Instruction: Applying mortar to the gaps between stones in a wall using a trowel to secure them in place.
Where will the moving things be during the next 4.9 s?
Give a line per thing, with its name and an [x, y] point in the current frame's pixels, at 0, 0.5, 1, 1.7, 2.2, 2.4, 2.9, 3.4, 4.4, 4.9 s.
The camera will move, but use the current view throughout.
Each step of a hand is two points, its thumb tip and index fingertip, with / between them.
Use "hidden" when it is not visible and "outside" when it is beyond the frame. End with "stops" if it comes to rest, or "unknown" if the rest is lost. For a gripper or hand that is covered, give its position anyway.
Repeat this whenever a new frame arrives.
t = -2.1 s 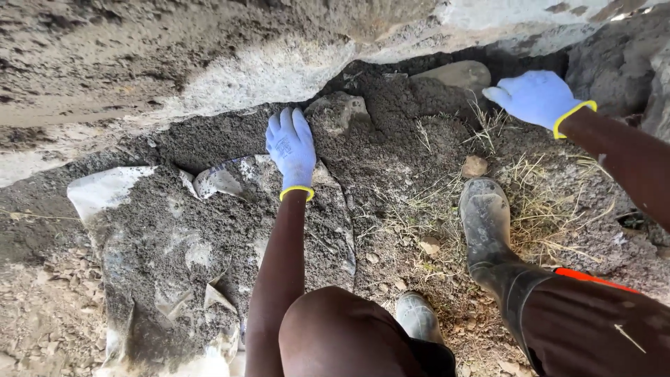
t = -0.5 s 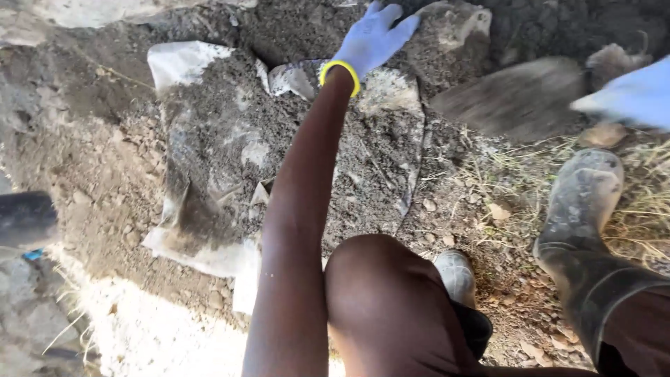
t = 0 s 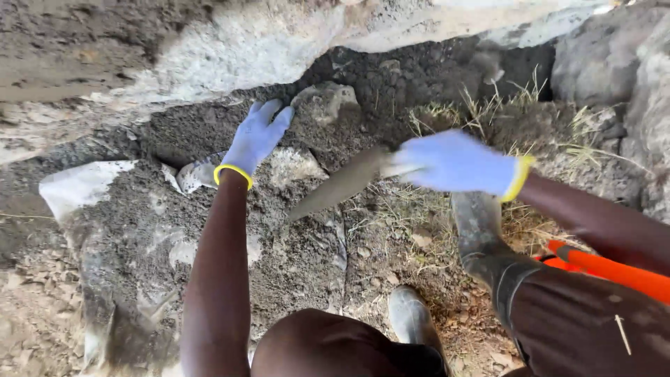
metal trowel with white handle: [358, 175] [561, 56] [551, 53] [550, 65] [549, 67] [542, 65] [528, 74] [542, 66] [606, 64] [548, 66]
left hand: [295, 108]/[282, 100] [294, 104]/[282, 99] [298, 101]/[285, 100] [299, 98]/[289, 108] [300, 94]/[287, 101] [302, 91]/[283, 95] [303, 90]/[295, 104] [302, 96]/[293, 110] [298, 100]/[287, 101] [297, 100]/[281, 98]
right hand: [400, 177]/[390, 170] [579, 87]/[581, 80] [598, 67]/[604, 83] [572, 79]/[578, 89] [582, 80]/[579, 81] [563, 78]/[570, 84] [542, 82]/[553, 82] [568, 74]/[577, 80] [629, 94]/[632, 102] [563, 82]/[569, 85]

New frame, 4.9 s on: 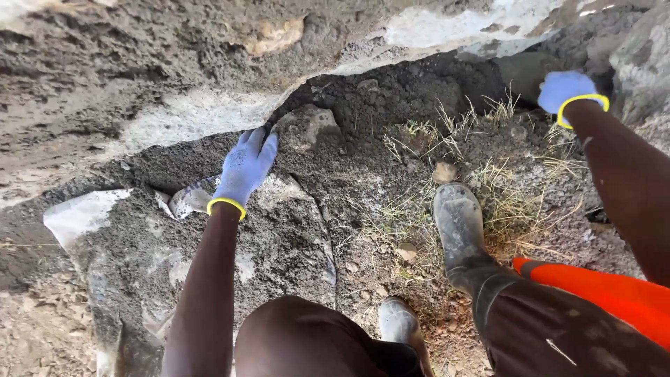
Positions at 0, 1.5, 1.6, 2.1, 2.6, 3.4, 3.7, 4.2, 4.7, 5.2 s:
metal trowel with white handle: [531, 75] [517, 86] [503, 85] [517, 81] [343, 212] [555, 78] [539, 79] [534, 78] [525, 86] [516, 81]
right hand: [545, 91]/[553, 92] [544, 96]/[549, 107] [531, 95]/[534, 103] [552, 101]/[550, 94] [408, 212]/[387, 208] [579, 93]/[591, 114] [555, 101]/[559, 105] [564, 97]/[559, 97] [566, 100]/[552, 90] [547, 97]/[542, 91]

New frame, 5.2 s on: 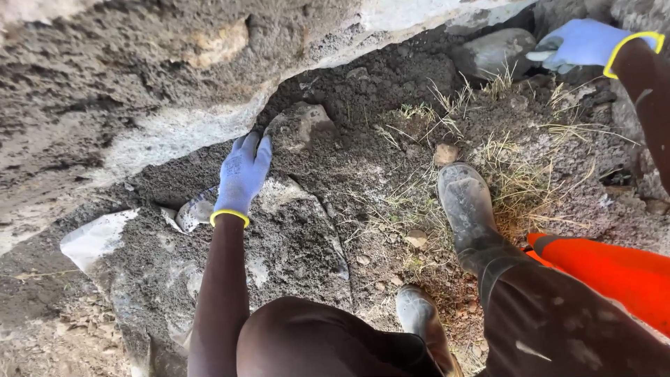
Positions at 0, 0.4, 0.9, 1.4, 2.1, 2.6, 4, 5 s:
metal trowel with white handle: [509, 53] [497, 47] [453, 70] [429, 94] [436, 81] [404, 82] [400, 136] [477, 52]
right hand: [544, 67]/[538, 61] [529, 63]/[523, 52] [505, 89]/[485, 71] [479, 113]/[460, 96] [473, 97]/[462, 79] [442, 97]/[430, 83] [456, 156]/[436, 136] [502, 63]/[520, 78]

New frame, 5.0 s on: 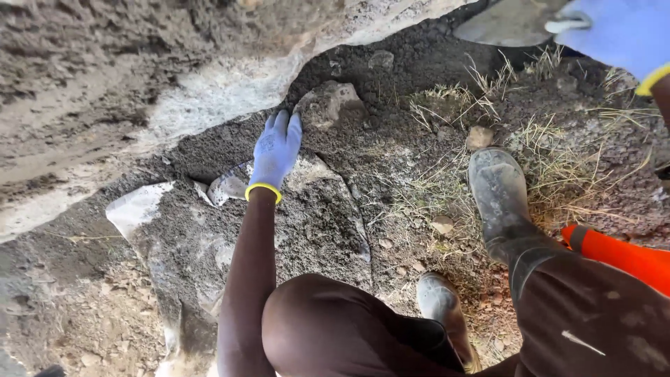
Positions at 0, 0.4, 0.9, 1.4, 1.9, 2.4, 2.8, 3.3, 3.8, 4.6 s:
metal trowel with white handle: [527, 21] [511, 42] [468, 50] [439, 56] [428, 59] [327, 230] [504, 51] [542, 7] [503, 20] [443, 63]
right hand: [555, 33]/[574, 49] [530, 55]/[546, 48] [490, 63]/[499, 61] [468, 66]/[469, 58] [473, 62]/[472, 52] [383, 219]/[361, 225] [559, 84]/[545, 72] [563, 14]/[566, 23] [522, 40]/[522, 44] [475, 74]/[472, 69]

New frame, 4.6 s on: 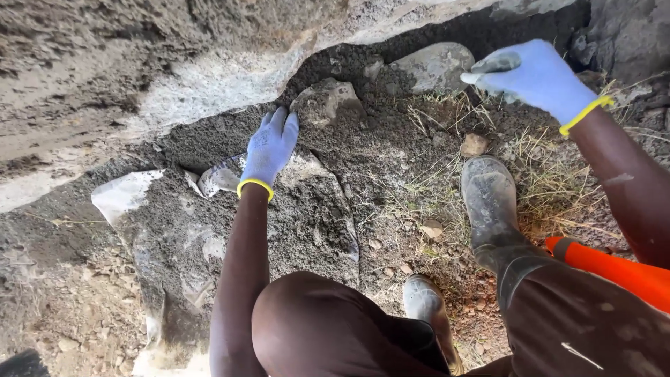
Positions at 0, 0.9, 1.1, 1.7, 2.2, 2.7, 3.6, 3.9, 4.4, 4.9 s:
metal trowel with white handle: [444, 68] [397, 129] [460, 66] [391, 122] [357, 146] [367, 163] [328, 171] [297, 152] [275, 176] [338, 162]
left hand: [295, 113]/[284, 108] [295, 116]/[284, 109] [295, 118]/[284, 110] [246, 120]/[256, 121] [262, 133]/[267, 123] [272, 142]/[269, 123] [248, 131]/[271, 148] [247, 133]/[259, 125] [183, 144]/[211, 158] [253, 161]/[263, 158]
right hand: [474, 81]/[472, 76] [454, 144]/[443, 124] [502, 95]/[503, 93] [445, 160]/[432, 134] [390, 178]/[395, 164] [386, 224]/[382, 212] [328, 225]/[337, 229] [306, 192]/[318, 197] [296, 226]/[309, 231] [363, 205]/[377, 211]

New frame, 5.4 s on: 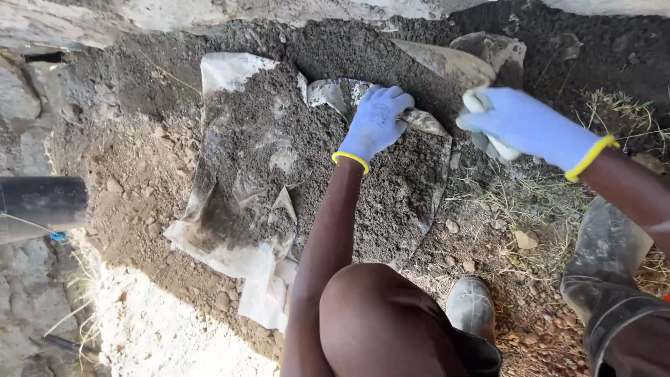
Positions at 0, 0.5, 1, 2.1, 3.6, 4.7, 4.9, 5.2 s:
metal trowel with white handle: [462, 71] [404, 68] [351, 65] [609, 95] [428, 138] outside outside outside
white sack covered with mortar: [309, 178] [303, 175] [305, 179] [309, 164] [334, 154] stops
left hand: [402, 121]/[413, 109] [374, 151]/[378, 149] [380, 151]/[378, 155] [456, 90]/[453, 78] [359, 118]/[344, 93] [382, 105]/[374, 78] [388, 101]/[379, 73] [390, 99]/[382, 71]
right hand: [459, 119]/[471, 134] [409, 94]/[418, 98] [351, 85]/[364, 94] [614, 160]/[624, 144] [468, 180]/[456, 171] outside outside outside

